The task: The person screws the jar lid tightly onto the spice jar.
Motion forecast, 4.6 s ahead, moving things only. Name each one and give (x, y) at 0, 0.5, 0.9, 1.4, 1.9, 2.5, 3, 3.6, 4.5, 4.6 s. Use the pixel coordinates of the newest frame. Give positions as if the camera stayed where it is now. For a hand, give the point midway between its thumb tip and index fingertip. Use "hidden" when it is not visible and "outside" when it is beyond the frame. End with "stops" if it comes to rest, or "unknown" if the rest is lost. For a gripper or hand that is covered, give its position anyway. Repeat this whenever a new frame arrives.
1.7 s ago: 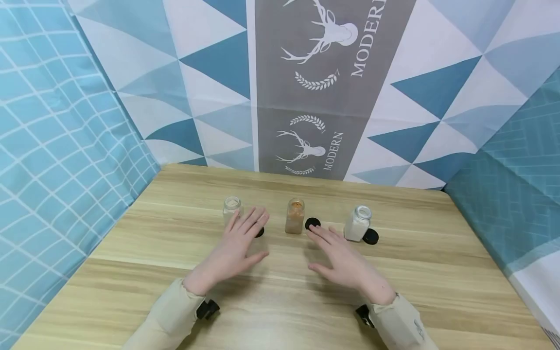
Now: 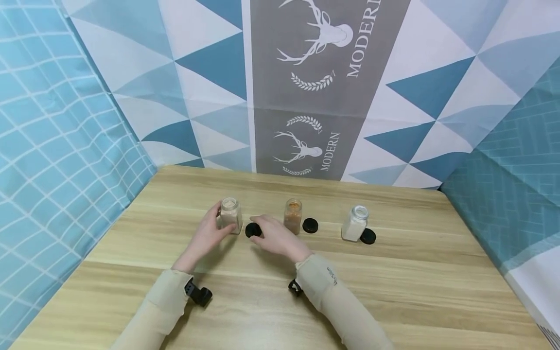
black jar lid: (253, 230) (251, 229) (251, 230) (250, 223) (249, 210) (241, 196) (235, 194) (230, 197) (227, 201) (227, 202)
right hand: (244, 228) (243, 226) (244, 229) (243, 223) (242, 208) (235, 194) (228, 193) (222, 196) (219, 202) (219, 202)

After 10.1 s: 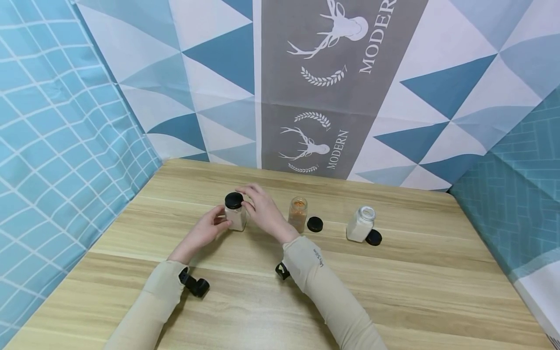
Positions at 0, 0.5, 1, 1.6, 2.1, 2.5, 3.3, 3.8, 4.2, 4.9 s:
right hand: (232, 196) (230, 196) (232, 197) (232, 196) (229, 198) (231, 197) (228, 199) (228, 199) (228, 200) (255, 190)

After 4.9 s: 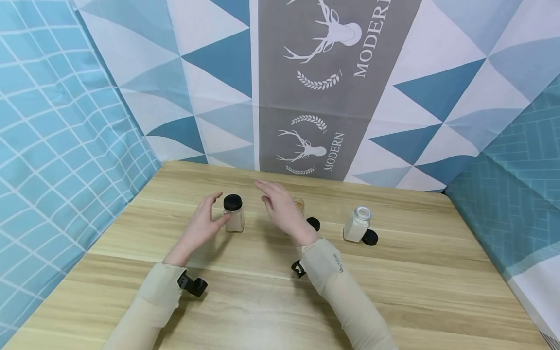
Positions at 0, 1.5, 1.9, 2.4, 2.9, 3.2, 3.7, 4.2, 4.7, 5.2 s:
black jar lid: (314, 224) (312, 224) (312, 224) (314, 213) (308, 198) (303, 195) (297, 199) stops
left hand: (219, 205) (286, 212) (284, 215) stops
right hand: (253, 190) (304, 215) (307, 225) (307, 212) (304, 197) (299, 195) (292, 198) (289, 203) (293, 204) (297, 203)

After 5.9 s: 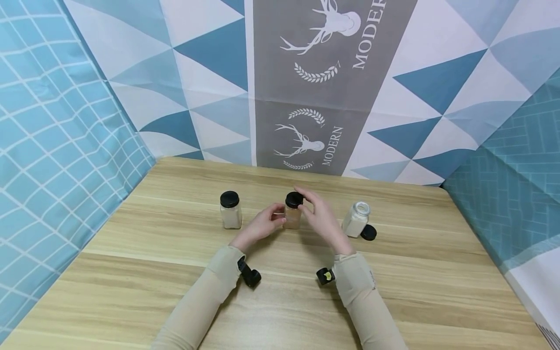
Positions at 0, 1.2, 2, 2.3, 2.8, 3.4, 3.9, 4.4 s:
left hand: (281, 213) (282, 213) (282, 213) (282, 213) (282, 213) (278, 203) (300, 201) (327, 225)
right hand: (292, 197) (295, 197) (291, 200) (290, 201) (289, 202) (303, 198) (337, 197) (370, 199)

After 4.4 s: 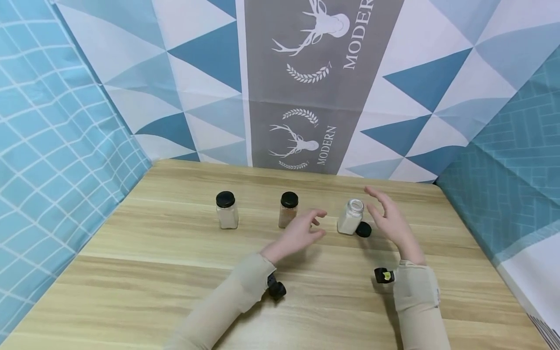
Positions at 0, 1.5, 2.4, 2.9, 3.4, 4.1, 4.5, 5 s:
black jar lid: (363, 229) (364, 228) (365, 203) (356, 203) stops
left hand: (322, 223) (340, 220) stops
right hand: (363, 196) (358, 228) (364, 200) (352, 202) (352, 206) stops

